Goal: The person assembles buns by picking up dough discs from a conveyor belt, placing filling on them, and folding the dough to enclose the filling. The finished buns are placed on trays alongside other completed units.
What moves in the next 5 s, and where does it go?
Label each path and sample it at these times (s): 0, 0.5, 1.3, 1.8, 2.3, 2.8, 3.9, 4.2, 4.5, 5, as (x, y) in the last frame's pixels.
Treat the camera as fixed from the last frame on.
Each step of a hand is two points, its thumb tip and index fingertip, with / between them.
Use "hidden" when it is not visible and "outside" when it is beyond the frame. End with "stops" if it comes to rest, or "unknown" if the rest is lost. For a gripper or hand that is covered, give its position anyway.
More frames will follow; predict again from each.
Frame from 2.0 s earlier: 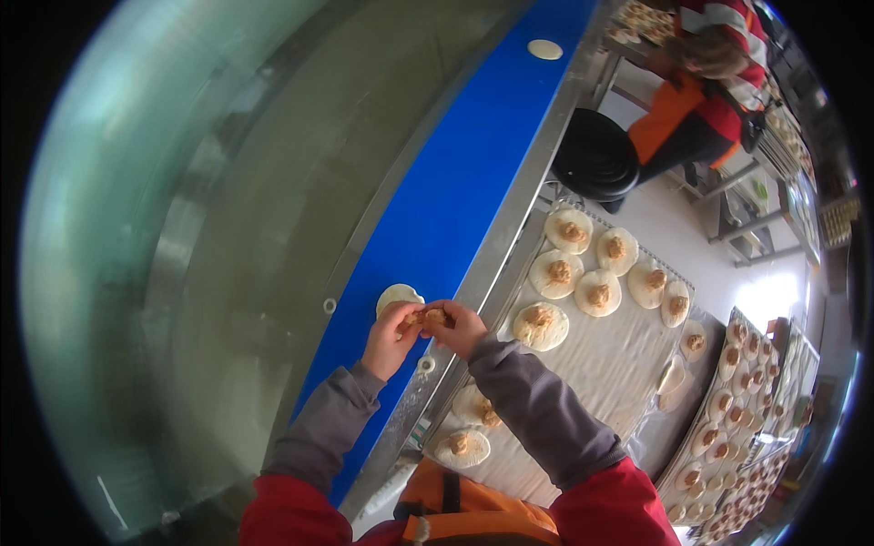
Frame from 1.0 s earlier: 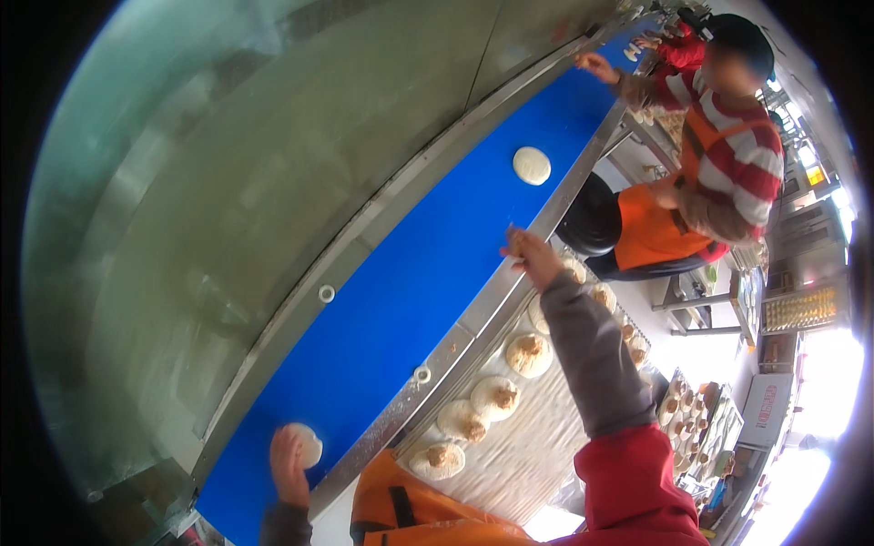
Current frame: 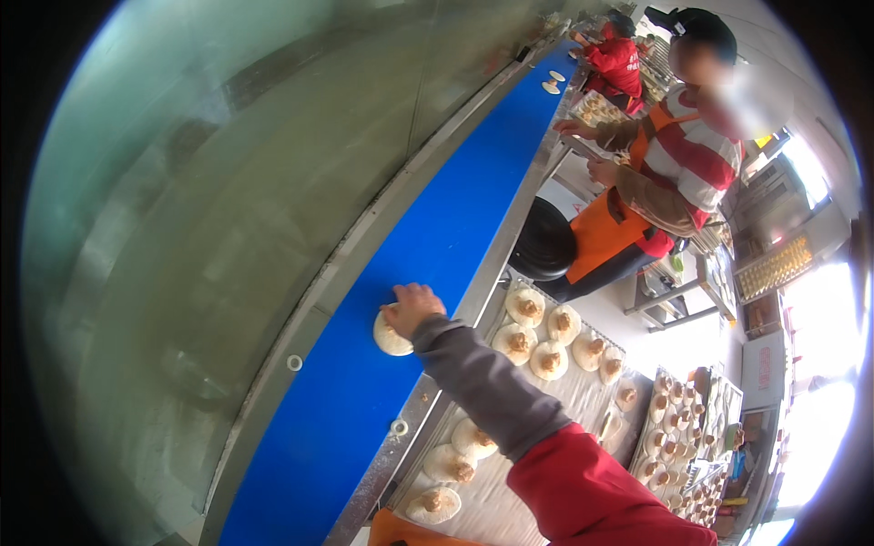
round dough disc: hidden hidden (520, 445) (540, 402) stops
round dough disc: (396, 330) (347, 414) (564, 382) (572, 384) stops
round dough disc: hidden hidden (617, 422) (617, 422) (614, 423) (609, 424) (565, 427) stops
left hand: (262, 538)/(254, 530) outside (510, 438)/(505, 429) (569, 399)/(586, 379) (564, 388)/(572, 376) (580, 414)/(592, 401) (542, 458)/(545, 448) (533, 471)/(534, 460) (521, 475)/(524, 462) (534, 483)/(538, 469)
right hand: (386, 310)/(397, 290) (338, 400)/(338, 379) (563, 368)/(565, 363) (569, 383)/(575, 376) (602, 423)/(603, 414) (592, 422)/(602, 406) (551, 424)/(563, 414) (554, 423)/(564, 413) (558, 421)/(564, 410) (565, 496)/(570, 488)

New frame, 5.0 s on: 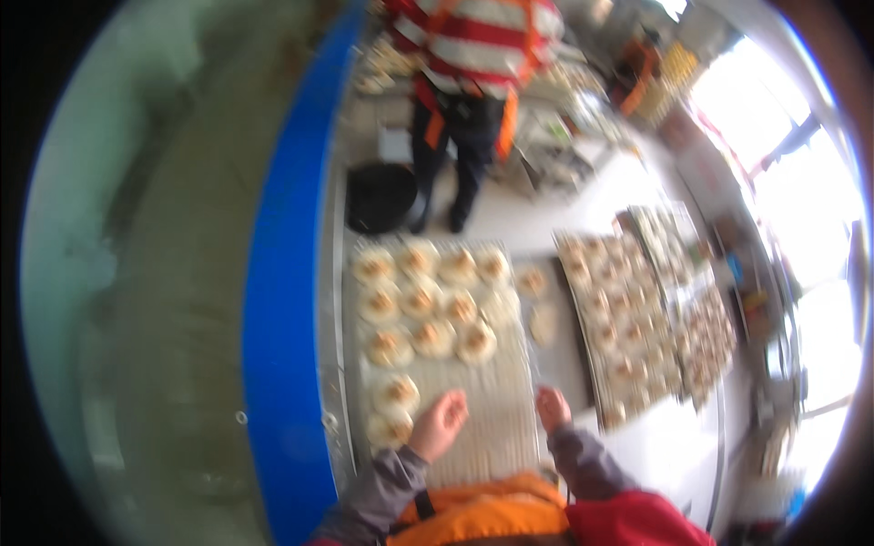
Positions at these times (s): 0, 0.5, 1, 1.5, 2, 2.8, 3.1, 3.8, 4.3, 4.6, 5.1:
oval dough disc: (544, 324) (544, 324) (512, 325) (505, 330) (637, 324) (699, 297) (697, 294) (560, 370) (513, 334) stops
round dough disc: (500, 307) (500, 307) (500, 307) (500, 307) (500, 307) (500, 307) (500, 307) (500, 307) (500, 307) (481, 306) (504, 315)
lump of meat filling: hidden hidden hidden hidden hidden (716, 256) (707, 293) (561, 370) (517, 334) (510, 336) (510, 336)
left hand: (465, 412)/(461, 397) (554, 408)/(554, 396) (506, 328)/(494, 310) (494, 333)/(488, 317) (627, 332)/(618, 318) (688, 304)/(682, 299) (695, 305)/(687, 299) (548, 369)/(537, 358) (502, 334)/(497, 319) (469, 315)/(454, 295) (490, 316)/(477, 302)
right hand: (537, 401)/(538, 392) (567, 447)/(566, 440) (657, 418)/(655, 413) (691, 347)/(690, 340) (702, 259)/(698, 248) (709, 261)/(706, 255) (695, 307)/(693, 298) (637, 369)/(630, 360) (607, 367)/(597, 358) (638, 368)/(631, 359) (707, 280)/(706, 272)

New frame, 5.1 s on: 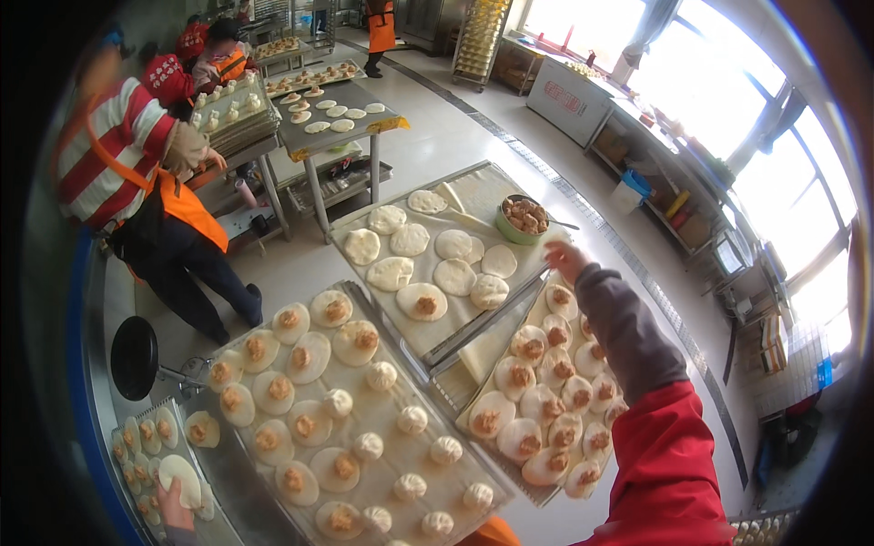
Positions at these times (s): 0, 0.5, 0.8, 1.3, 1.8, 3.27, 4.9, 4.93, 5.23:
round dough disc: (179, 482) (362, 432) (469, 355) (492, 329) (403, 426) hidden (176, 462) stops
lump of meat filling: hidden hidden (544, 209) (516, 273) (393, 423) hidden (174, 460) stops
left hand: (178, 480)/(171, 466) (340, 438)/(333, 419) (446, 368)/(442, 354) (473, 336)/(474, 326) (399, 419)/(388, 401) outside outside outside outside
right hand: (549, 262)/(542, 250) (533, 225)/(530, 216) (535, 215)/(535, 208) (520, 288)/(505, 270) (455, 414)/(420, 393) (409, 511)/(415, 492) (448, 519)/(446, 515) stops

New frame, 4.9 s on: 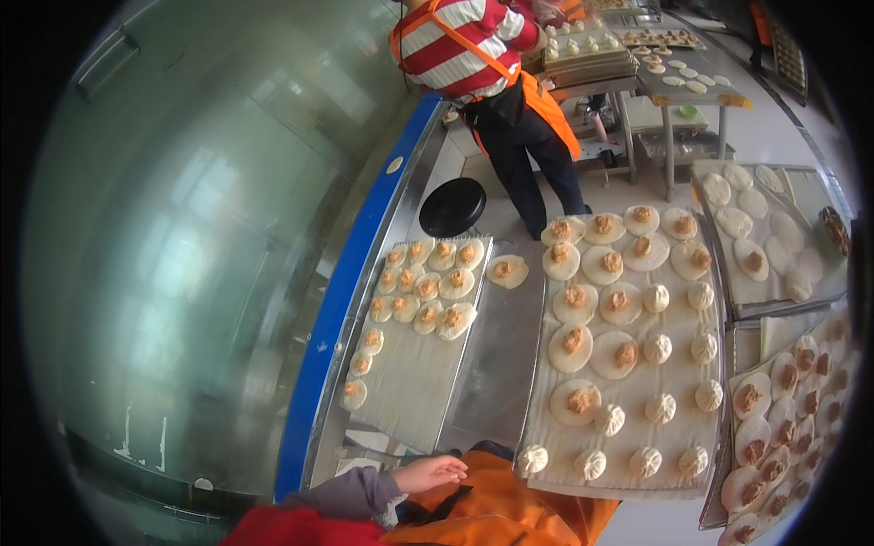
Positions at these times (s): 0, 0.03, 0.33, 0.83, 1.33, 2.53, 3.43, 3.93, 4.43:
plain dough disc: (395, 165) (395, 165) (395, 165) (395, 165) (395, 165) (330, 335) (784, 290) hidden hidden
left hand: (455, 478)/(465, 471) (455, 476)/(466, 469) (435, 449)/(451, 439) (408, 421)/(420, 411) (377, 409)/(385, 397) (328, 326)/(324, 326) (455, 386)/(469, 383) (488, 393)/(498, 384) (582, 338)/(575, 323)
right hand: (601, 501)/(602, 498) (601, 499)/(603, 496) (603, 497)/(603, 494) (631, 512)/(630, 509) (602, 518)/(601, 511) (546, 484)/(542, 482) (790, 292)/(788, 280) (729, 333)/(724, 319) (644, 435)/(636, 419)

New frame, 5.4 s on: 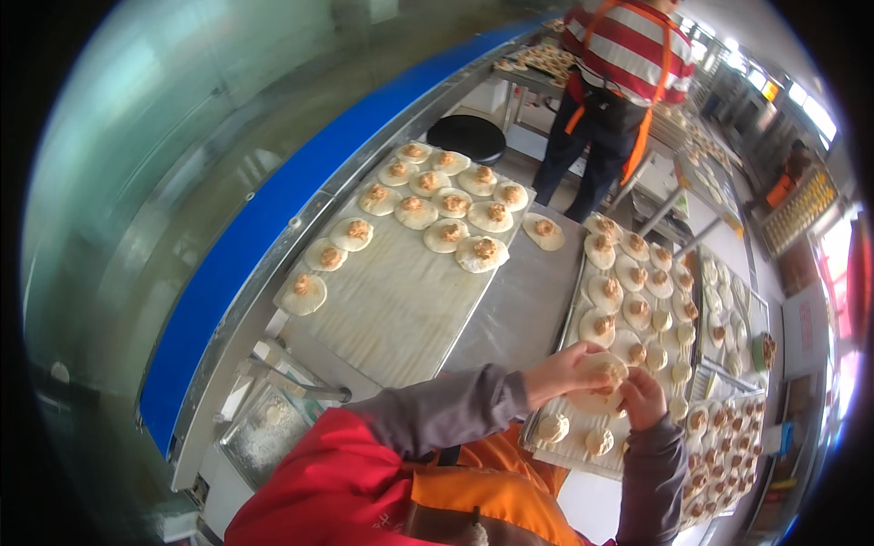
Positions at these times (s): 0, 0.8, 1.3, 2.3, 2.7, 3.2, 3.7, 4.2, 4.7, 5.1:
dough wrapper with filling (bun): (598, 382) (519, 437) (516, 445) (520, 439) (518, 428) (522, 430) (515, 432) (517, 432) (523, 430) (496, 424)
left hand: (604, 379)/(607, 360) (531, 445)/(535, 421) (523, 446)/(532, 426) (518, 439)/(532, 427) (520, 429)/(535, 412) (518, 416)/(535, 411) (529, 399)/(536, 417) (521, 402)/(532, 418) (516, 400)/(529, 409) (485, 394)/(500, 398)
right hand: (618, 385)/(612, 380) (539, 439)/(541, 431) (537, 445)/(539, 432) (536, 439)/(539, 428) (537, 434)/(540, 423) (536, 431)/(541, 421) (533, 434)/(535, 424) (534, 436)/(536, 424) (536, 427)/(530, 417) (508, 420)/(500, 412)

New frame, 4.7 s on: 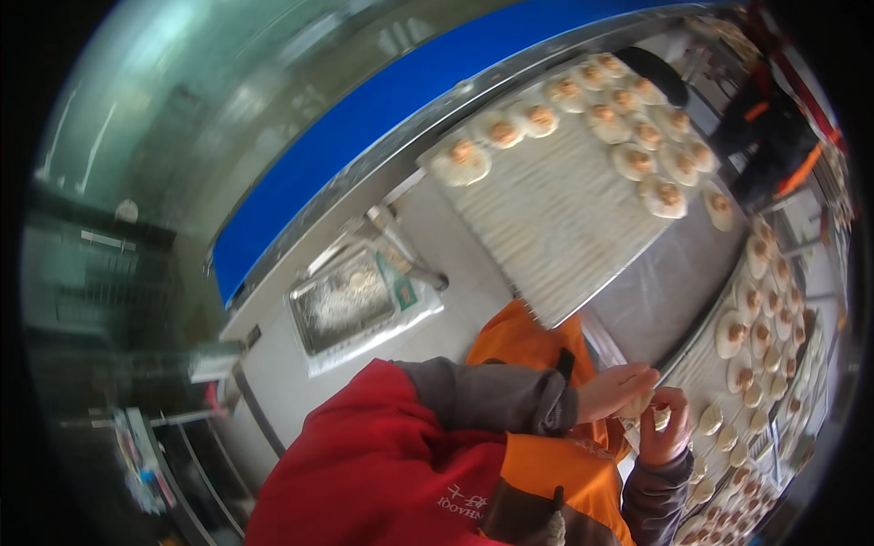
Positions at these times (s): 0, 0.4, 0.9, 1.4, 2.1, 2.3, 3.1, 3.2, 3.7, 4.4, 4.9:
dough wrapper with filling (bun): (639, 405) (622, 388) (609, 385) (611, 391) (619, 402) (595, 414) hidden hidden hidden hidden hidden
small dough disc: (362, 284) (362, 284) (362, 284) (362, 284) (362, 284) (362, 284) (362, 284) (362, 284) (362, 284) (387, 239) (375, 263)
left hand: (653, 372)/(653, 385) (631, 351)/(634, 361) (632, 351)/(630, 381) (631, 352)/(621, 401) (621, 361)/(632, 392) (600, 375)/(607, 408) (425, 429)/(452, 421) (367, 430)/(386, 420) (327, 422)/(332, 414) (335, 448)/(343, 445) (322, 440)/(330, 438)
right hand: (651, 408)/(654, 396) (634, 388)/(635, 378) (627, 397)/(632, 387) (623, 407)/(633, 397) (624, 420)/(635, 413) (598, 434)/(607, 424) (704, 369)/(724, 334) (721, 345)/(751, 305) (417, 338)/(414, 334) (389, 236)/(387, 232) (377, 261)/(386, 253)

